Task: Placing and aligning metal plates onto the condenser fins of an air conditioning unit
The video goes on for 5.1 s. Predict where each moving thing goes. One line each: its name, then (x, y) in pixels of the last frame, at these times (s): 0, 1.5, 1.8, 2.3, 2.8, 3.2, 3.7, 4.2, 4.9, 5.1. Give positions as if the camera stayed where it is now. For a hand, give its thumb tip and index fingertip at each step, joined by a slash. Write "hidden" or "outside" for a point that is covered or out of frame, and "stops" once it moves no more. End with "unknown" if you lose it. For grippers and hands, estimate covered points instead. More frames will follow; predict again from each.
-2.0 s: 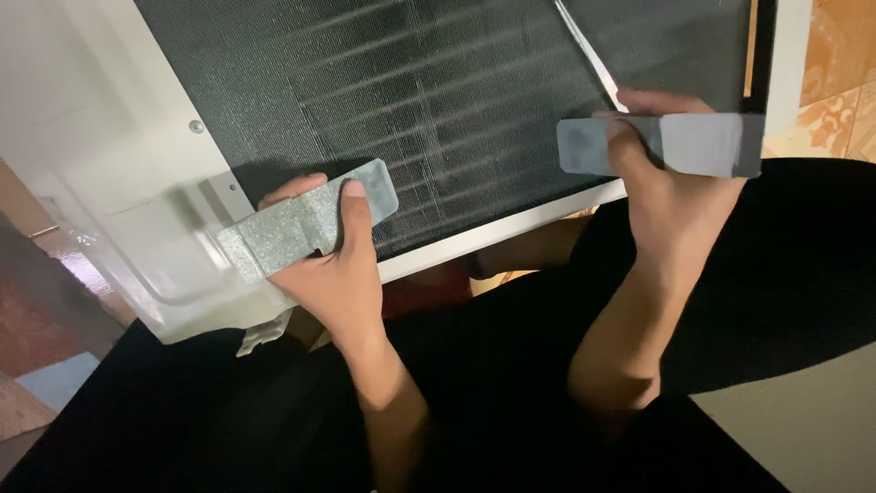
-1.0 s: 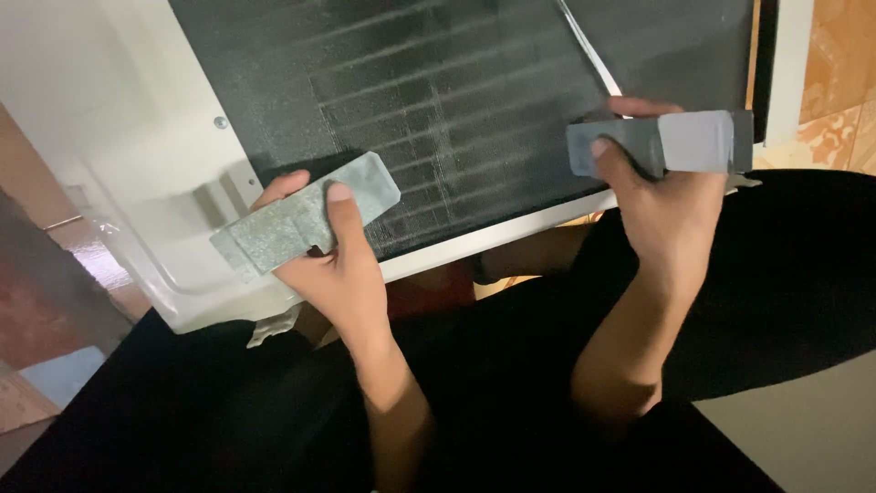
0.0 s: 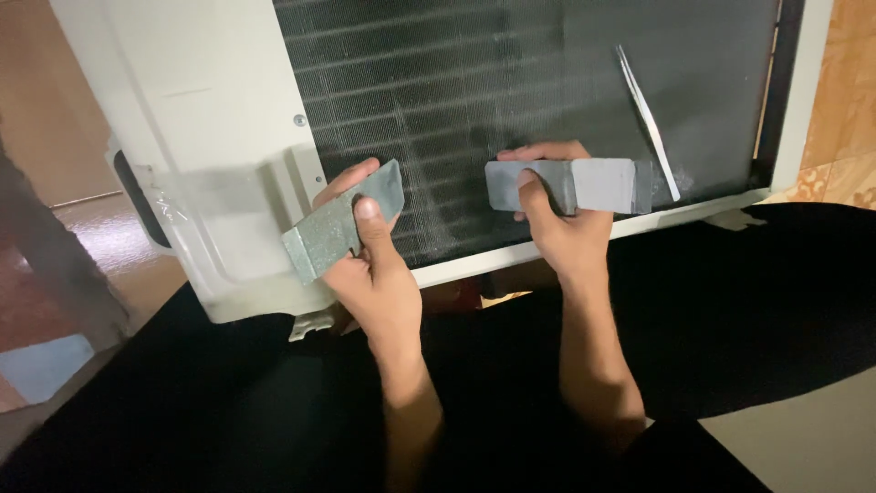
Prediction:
bare galvanized metal plate: (342, 220) (430, 193) (424, 175) (395, 180) (397, 185) (315, 0) (310, 16) (299, 26) (276, 39) (282, 29)
metal plate with white tape: (569, 186) (549, 151) (541, 147) (507, 142) (536, 123) outside outside outside outside outside
left hand: (369, 200)/(367, 172) (452, 188)/(455, 172) (444, 177)/(442, 141) (421, 173)/(417, 152) (423, 163)/(397, 150) outside outside (307, 2)/outside (285, 2)/outside (304, 3)/outside
right hand: (528, 183)/(527, 159) (518, 173)/(512, 147) (515, 166)/(509, 142) (466, 157)/(469, 145) (470, 130)/(486, 103) outside outside outside outside outside

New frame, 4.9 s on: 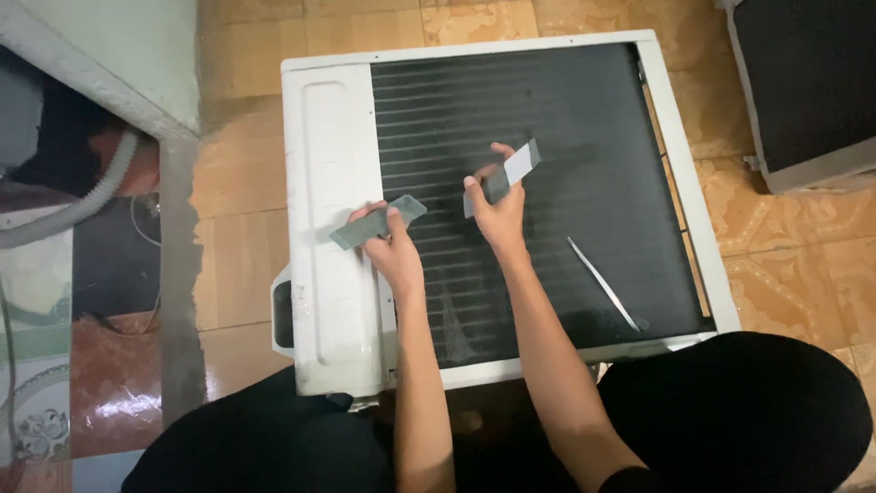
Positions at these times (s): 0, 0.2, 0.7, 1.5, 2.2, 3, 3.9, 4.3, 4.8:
bare galvanized metal plate: (378, 222) (382, 218) (387, 211) (415, 199) (417, 195) stops
left hand: (386, 207)/(370, 206) (395, 208)/(371, 203) (403, 211)/(375, 196) (428, 196)/(401, 180) (431, 194)/(410, 177) (430, 191)/(409, 174) (432, 196)/(404, 171) (437, 195)/(419, 174) (443, 194)/(438, 210)
right hand: (470, 178)/(491, 147) (473, 175)/(489, 145) (470, 171)/(482, 170) (496, 161)/(493, 161) (484, 168)/(482, 166) (485, 172)/(483, 170) (480, 175)/(482, 167) stops

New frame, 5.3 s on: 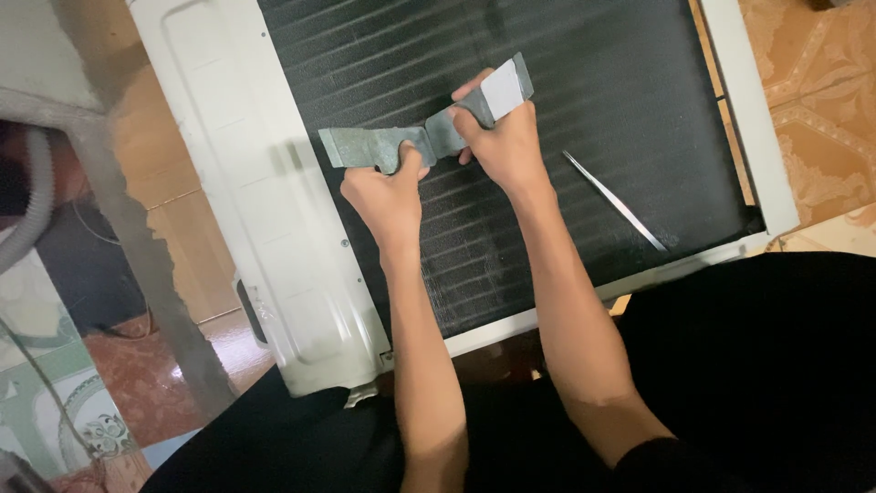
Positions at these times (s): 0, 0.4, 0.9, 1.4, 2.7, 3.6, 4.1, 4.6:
bare galvanized metal plate: (376, 148) (377, 152) (378, 158) (382, 162) (401, 212) (378, 230) (361, 222) (358, 221)
metal plate with white tape: (479, 107) (478, 106) (479, 118) (481, 129) (492, 174) (521, 182) (504, 171) (520, 175)
left hand: (412, 148)/(412, 173) (412, 152)/(414, 172) (412, 158)/(410, 171) (409, 152)/(424, 184) (430, 205)/(438, 243) (404, 204)/(423, 218) (386, 207)/(381, 200) (385, 199)/(375, 196)
right hand: (454, 115)/(459, 95) (455, 118)/(458, 101) (457, 126)/(459, 109) (462, 136)/(455, 122) (475, 178)/(471, 166) (498, 175)/(495, 169) (474, 173)/(480, 153) (486, 173)/(488, 159)

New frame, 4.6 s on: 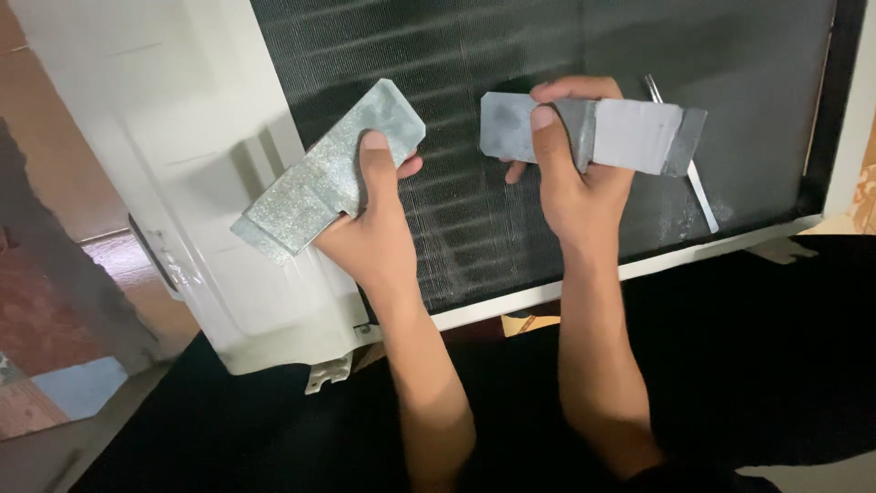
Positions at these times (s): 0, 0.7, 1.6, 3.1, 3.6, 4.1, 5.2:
bare galvanized metal plate: (328, 170) (343, 177) (356, 223) outside outside hidden hidden
metal plate with white tape: (593, 133) (591, 124) (608, 164) (630, 139) (632, 53) hidden hidden
left hand: (378, 140)/(358, 129) (379, 144)/(386, 142) (384, 176)/(388, 172) outside outside outside (178, 94)/(149, 76)
right hand: (539, 118)/(549, 97) (548, 113)/(540, 100) (562, 156)/(577, 122) (554, 141)/(550, 143) (499, 41)/(528, 40) outside (461, 36)/(459, 53)

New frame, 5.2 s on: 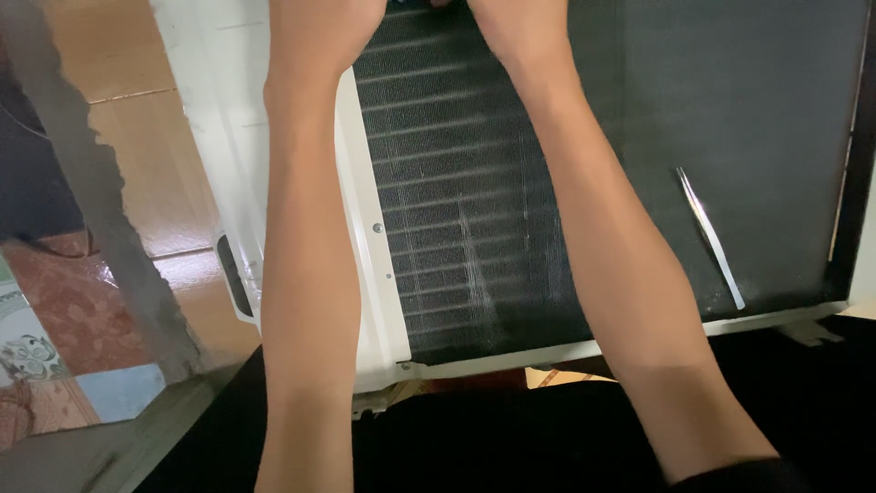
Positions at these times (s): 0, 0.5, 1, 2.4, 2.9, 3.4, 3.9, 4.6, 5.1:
bare galvanized metal plate: hidden hidden outside (403, 70) (401, 152) (403, 227) (420, 281) (444, 352) (479, 374)
metal plate with white tape: hidden hidden (445, 1) (534, 53) (525, 133) (514, 198) (523, 255) (619, 315) (670, 340)
left hand: (288, 117)/(269, 101) (353, 57)/(333, 37) outside (449, 101)/(446, 66) (447, 167)/(406, 146) (465, 230)/(407, 220) (472, 282)/(406, 255) (489, 347)/(487, 315) (521, 346)/(502, 321)
right hand: (531, 98)/(525, 109) (488, 45)/(483, 69) outside/(462, 11) (498, 85)/(494, 59) (494, 159)/(482, 137) (498, 214)/(483, 194) (495, 270)/(480, 253) (574, 327)/(571, 292) (640, 329)/(648, 296)

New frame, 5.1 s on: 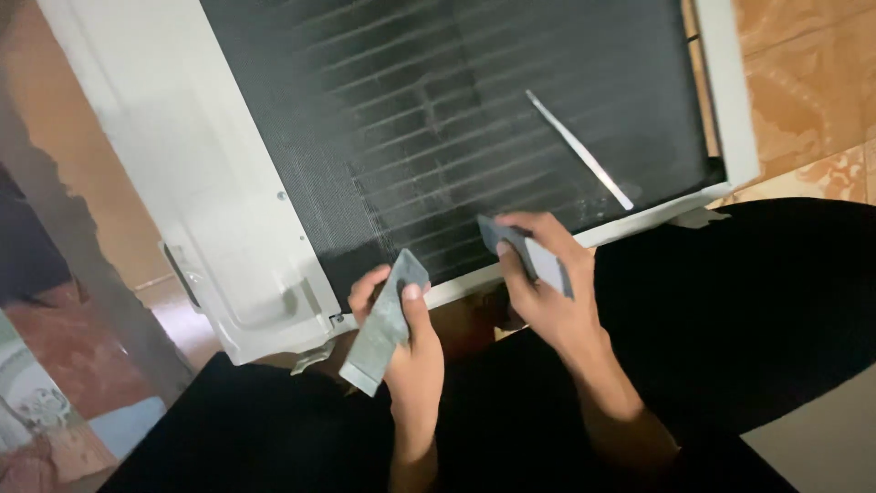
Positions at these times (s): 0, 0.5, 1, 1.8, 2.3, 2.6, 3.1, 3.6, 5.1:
bare galvanized metal plate: (385, 323) (378, 297) (381, 294) (387, 294) (386, 295) (387, 289) (377, 290) (380, 283) (394, 286)
metal plate with white tape: (527, 255) (529, 234) (523, 242) (527, 236) (532, 233) (530, 230) (523, 231) (525, 229) (516, 245)
left hand: (416, 293)/(395, 276) (416, 271)/(389, 260) (425, 266)/(403, 252) (424, 261)/(402, 247) (418, 259)/(404, 248) (421, 254)/(405, 245) (416, 256)/(398, 246) (418, 257)/(402, 243) (431, 261)/(415, 245)
right hand: (505, 253)/(498, 224) (497, 230)/(517, 217) (485, 238)/(510, 224) (477, 234)/(509, 216) (478, 232)/(509, 213) (482, 230)/(509, 210) (476, 231)/(502, 211) (475, 231)/(501, 211) (475, 245)/(492, 228)

